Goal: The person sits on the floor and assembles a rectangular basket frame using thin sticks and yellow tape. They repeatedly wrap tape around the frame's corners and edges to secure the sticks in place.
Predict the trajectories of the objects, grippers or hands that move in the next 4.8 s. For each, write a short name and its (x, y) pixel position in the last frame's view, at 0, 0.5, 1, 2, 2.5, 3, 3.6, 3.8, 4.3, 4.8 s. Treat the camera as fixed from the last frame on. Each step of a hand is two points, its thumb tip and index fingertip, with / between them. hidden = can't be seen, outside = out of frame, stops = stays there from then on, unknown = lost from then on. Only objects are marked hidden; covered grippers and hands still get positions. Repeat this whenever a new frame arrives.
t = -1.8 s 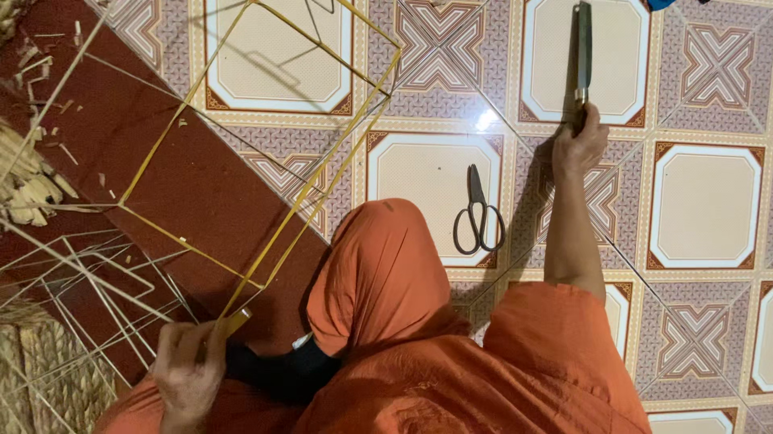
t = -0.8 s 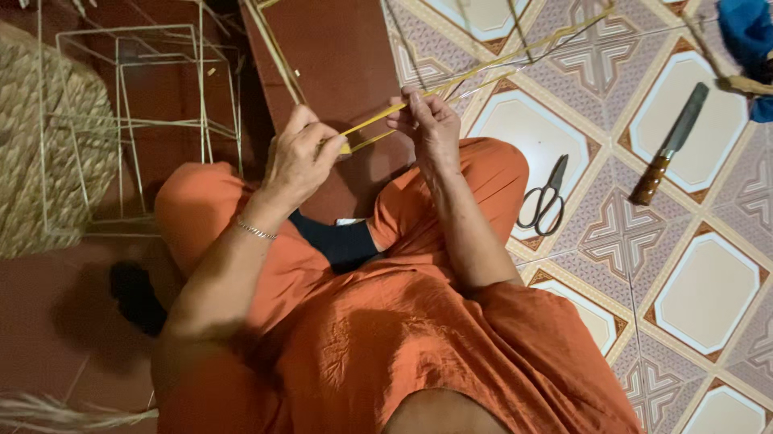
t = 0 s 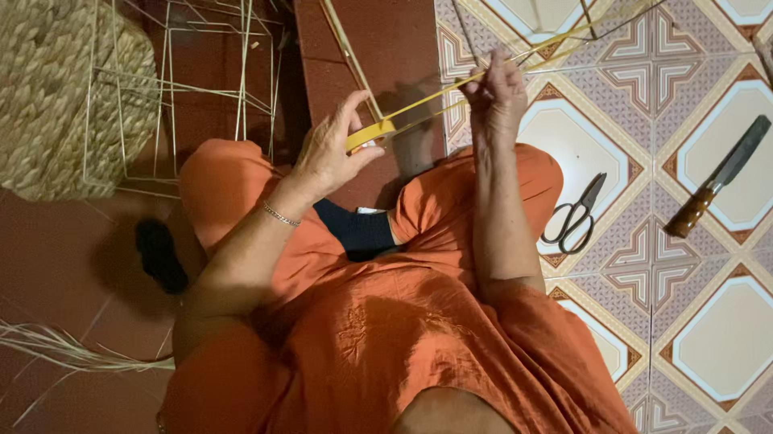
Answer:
rectangular wire frame with yellow tape: (465, 36) (457, 34) (454, 33) (492, 26) (523, 34) (525, 28) (526, 26) (526, 23) (473, 20) (477, 12)
yellow tape roll: (368, 135) (373, 132) (361, 117) (476, 102) (461, 81) (359, 24) (371, 12) (369, 47) (364, 143) (369, 145)
left hand: (379, 149)/(367, 98) (378, 170)/(367, 159) (389, 161)/(363, 156) (481, 117)/(469, 106) (460, 69)/(450, 83) (383, 32)/(353, 25) (401, 8)/outside (400, 25)/(405, 19) (443, 144)/(429, 145) (447, 147)/(437, 146)
right hand: (497, 59)/(493, 73) (537, 35)/(526, 45) (531, 53)/(504, 39) (569, 105)/(559, 93) (614, 111)/(604, 111) (614, 109)/(604, 113) (611, 103)/(601, 108) (614, 101)/(605, 106) (643, 39)/(630, 52) (600, 58)/(602, 55)

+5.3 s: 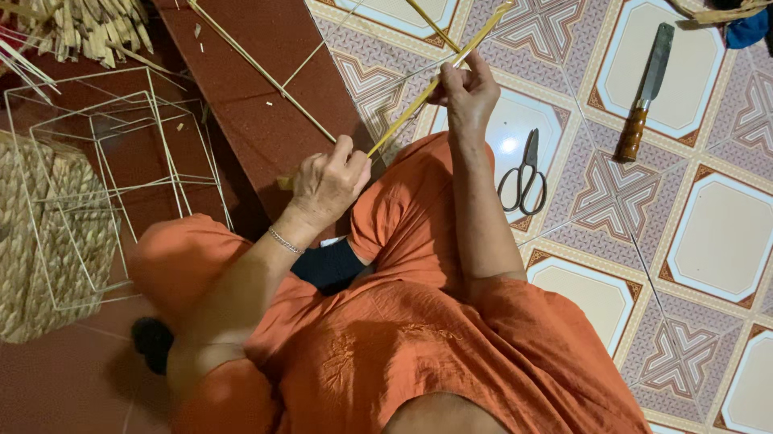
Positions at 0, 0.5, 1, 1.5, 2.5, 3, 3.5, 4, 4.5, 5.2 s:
rectangular wire frame with yellow tape: (350, 48) (350, 52) (354, 61) (369, 59) (361, 27) (354, 55) (347, 60) (355, 46) (390, 38) (417, 26)
yellow tape roll: (291, 183) (291, 182) (296, 180) hidden hidden (410, 141) (389, 134) (403, 117) (353, 111) (243, 89)
left hand: (364, 160)/(350, 168) (365, 162)/(357, 157) (373, 165)/(358, 160) (378, 146)/(366, 143) (408, 101)/(407, 102) (415, 164)/(406, 151) (412, 172)/(396, 164) (416, 137)/(399, 127) (376, 111)/(358, 121) (217, 74)/(227, 73)
right hand: (446, 65)/(462, 43) (429, 80)/(463, 54) (432, 89)/(437, 96) (411, 101)/(434, 84) (435, 70)/(439, 81) (457, 64)/(442, 83) (457, 64)/(442, 84) (449, 105)/(450, 96) (505, 84)/(502, 77) (568, 62)/(562, 57)

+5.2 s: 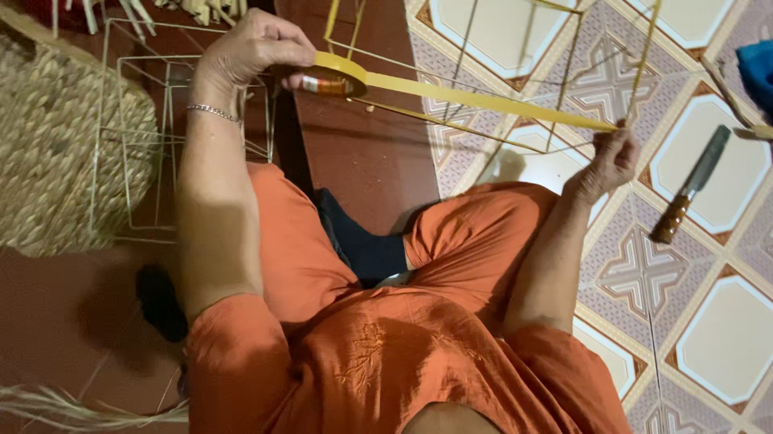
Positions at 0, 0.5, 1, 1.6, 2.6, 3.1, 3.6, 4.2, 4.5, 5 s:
rectangular wire frame with yellow tape: (489, 60) (491, 48) (480, 53) (486, 64) (479, 66) (488, 74) (483, 83) (498, 80) (507, 80) (500, 67)
yellow tape roll: (326, 75) (255, 25) (271, 64) (289, 109) (306, 136) (305, 135) (303, 132) (308, 133) (310, 138) (312, 144)
left hand: (309, 54)/(316, 56) (321, 42)/(290, 34) (322, 40)/(310, 18) (366, 112)/(359, 110) (383, 136)/(376, 133) (382, 133)/(378, 129) (380, 132)/(375, 127) (385, 133)/(381, 129) (385, 133)/(383, 131) (370, 136)/(370, 134)
right hand: (623, 132)/(618, 125) (619, 123)/(613, 120) (609, 124)/(603, 120) (644, 96)/(644, 103) (596, 99)/(589, 104) (519, 113)/(517, 111) (501, 116)/(502, 119) (408, 134)/(405, 134) (402, 130)/(405, 132) (485, 123)/(495, 114)

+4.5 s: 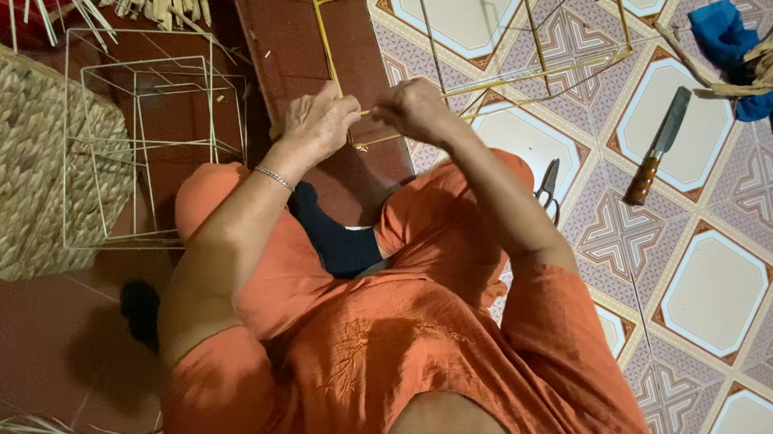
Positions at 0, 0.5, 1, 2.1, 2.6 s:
rectangular wire frame with yellow tape: (471, 48) (463, 36) (457, 6) outside (462, 6)
yellow tape roll: (280, 128) (284, 134) (298, 125) (294, 106) (289, 120)
left hand: (356, 115)/(354, 113) (342, 121)/(342, 119) (316, 72)/(310, 58) outside (306, 84)/(301, 88)
right hand: (373, 111)/(376, 113) (456, 95)/(464, 85) (323, 83)/(337, 84) (317, 71)/(334, 86) (311, 86)/(335, 98)

